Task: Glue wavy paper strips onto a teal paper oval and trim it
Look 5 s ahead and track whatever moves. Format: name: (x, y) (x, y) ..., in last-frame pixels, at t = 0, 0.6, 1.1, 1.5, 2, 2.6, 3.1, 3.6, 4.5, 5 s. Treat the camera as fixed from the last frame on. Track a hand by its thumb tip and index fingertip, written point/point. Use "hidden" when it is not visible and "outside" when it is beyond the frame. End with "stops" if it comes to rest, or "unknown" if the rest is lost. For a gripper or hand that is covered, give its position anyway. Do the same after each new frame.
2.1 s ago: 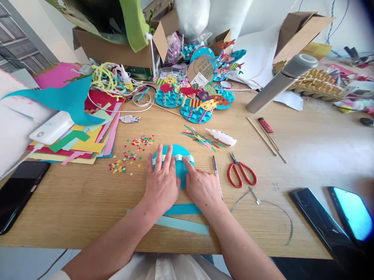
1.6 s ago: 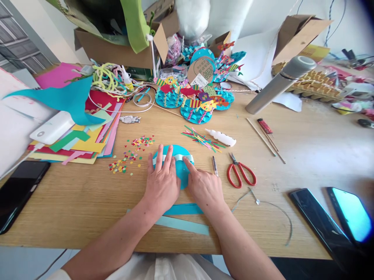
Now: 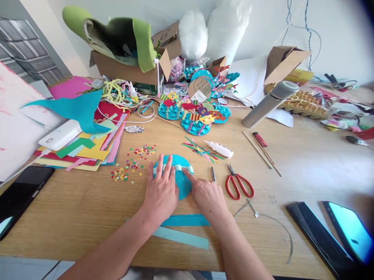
wavy pale blue paper strip: (174, 168) (174, 167) (174, 168) (176, 167) (175, 166) (176, 166) (177, 167) (177, 166) (187, 165) (187, 165)
left hand: (176, 181)/(176, 167) (175, 181)/(178, 168) (176, 181)/(177, 168) (176, 181)/(176, 168) (175, 181)/(177, 168) (175, 181)/(177, 167) (176, 182)/(176, 167) (175, 181)/(176, 169) (188, 172)/(193, 164) (185, 166)/(191, 165)
right hand: (196, 184)/(185, 169) (193, 181)/(184, 168) (193, 180)/(185, 168) (196, 178)/(190, 164) (193, 180)/(185, 168) (193, 181)/(185, 168) (195, 179)/(188, 166) (201, 170)/(196, 169) (205, 167)/(198, 164) (203, 167)/(197, 164)

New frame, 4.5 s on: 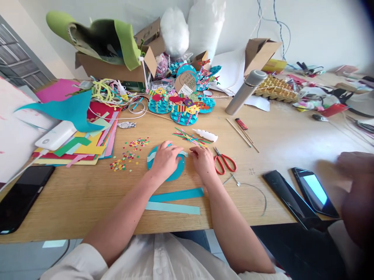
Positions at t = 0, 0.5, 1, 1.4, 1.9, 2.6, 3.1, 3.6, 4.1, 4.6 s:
wavy pale blue paper strip: (178, 152) (179, 152) (179, 151) (178, 152) (177, 152) (177, 151) (167, 153) stops
left hand: (179, 157)/(183, 150) (176, 152)/(181, 151) (177, 152)/(180, 150) (176, 152)/(179, 151) (176, 153)/(178, 153) (176, 154)/(179, 149) (159, 155)/(167, 145) (162, 162)/(169, 152) stops
right hand: (194, 152)/(188, 151) (192, 151)/(187, 151) (192, 151)/(186, 151) (190, 152)/(184, 151) (188, 155)/(179, 154) stops

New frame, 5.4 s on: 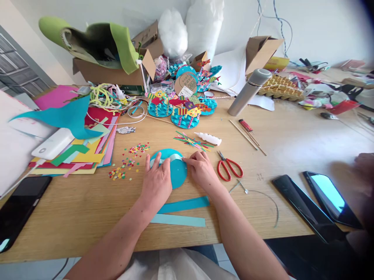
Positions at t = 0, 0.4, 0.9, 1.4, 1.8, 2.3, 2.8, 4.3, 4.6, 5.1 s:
left hand: (164, 171)/(169, 160) (164, 170)/(170, 162) (165, 172)/(171, 167) (165, 172)/(171, 168) (166, 172)/(171, 166) (166, 172)/(172, 168) (166, 173)/(172, 170) (165, 172)/(172, 170) (164, 171)/(171, 164) (171, 170)/(179, 152)
right hand: (191, 162)/(180, 159) (190, 162)/(180, 160) (190, 159)/(180, 153) (182, 164)/(172, 157) (183, 164)/(173, 158) (183, 166)/(173, 161) stops

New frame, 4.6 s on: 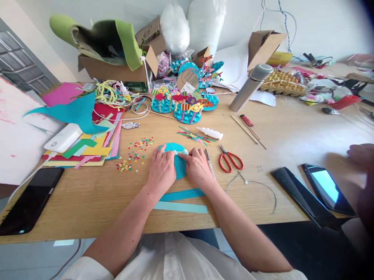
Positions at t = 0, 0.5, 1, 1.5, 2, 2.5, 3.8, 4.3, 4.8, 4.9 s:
wavy pale blue paper strip: (175, 152) (175, 150) (177, 149) (175, 149) (173, 149) (171, 151) (171, 152) (168, 153) (162, 154) (163, 153)
left hand: (169, 162)/(175, 156) (175, 162)/(183, 145) (181, 155)/(186, 142) (178, 154)/(183, 142) (178, 156)/(183, 145) (180, 158)/(186, 148) (154, 157)/(162, 147) (145, 158)/(152, 148) (147, 159)/(153, 161) (149, 159)/(153, 161)
right hand: (187, 158)/(177, 155) (187, 158)/(177, 154) (185, 158)/(178, 155) (193, 154)/(183, 151) (192, 156)/(185, 154) (191, 156)/(185, 153) (192, 155)/(184, 151) (193, 151)/(187, 144) (171, 162)/(161, 152) (170, 163)/(161, 152)

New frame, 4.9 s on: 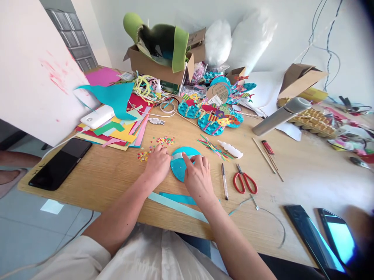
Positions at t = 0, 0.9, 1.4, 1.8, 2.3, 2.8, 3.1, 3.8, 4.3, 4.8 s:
right hand: (190, 167)/(183, 154) (186, 168)/(181, 157) (186, 167)/(180, 158) (184, 167)/(180, 158) (184, 166)/(180, 160) (189, 164)/(181, 155) (184, 165)/(178, 159) (186, 164)/(180, 157) (186, 163)/(178, 159) (204, 170)/(200, 166)

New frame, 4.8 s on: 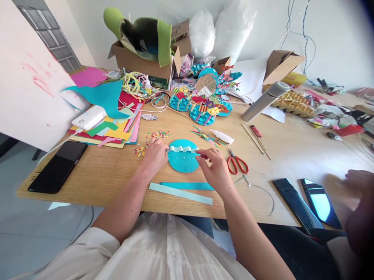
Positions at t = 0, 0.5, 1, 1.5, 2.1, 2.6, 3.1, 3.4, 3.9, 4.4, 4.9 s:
flat pale blue paper strip: (181, 194) (175, 191) (176, 193) (187, 179) (191, 156) (210, 138) (208, 140) stops
left hand: (163, 149)/(169, 149) (166, 169)/(168, 168) (157, 186)/(156, 188) (175, 176)/(171, 176) (171, 156)/(169, 150) (164, 155)/(170, 148) (165, 160)/(173, 156) (164, 162)/(173, 153) (164, 164)/(171, 150) stops
right hand: (199, 156)/(195, 153) (179, 193)/(180, 193) (180, 194)/(181, 195) (191, 185)/(190, 179) (195, 153)/(195, 159) (211, 137)/(214, 145) unknown

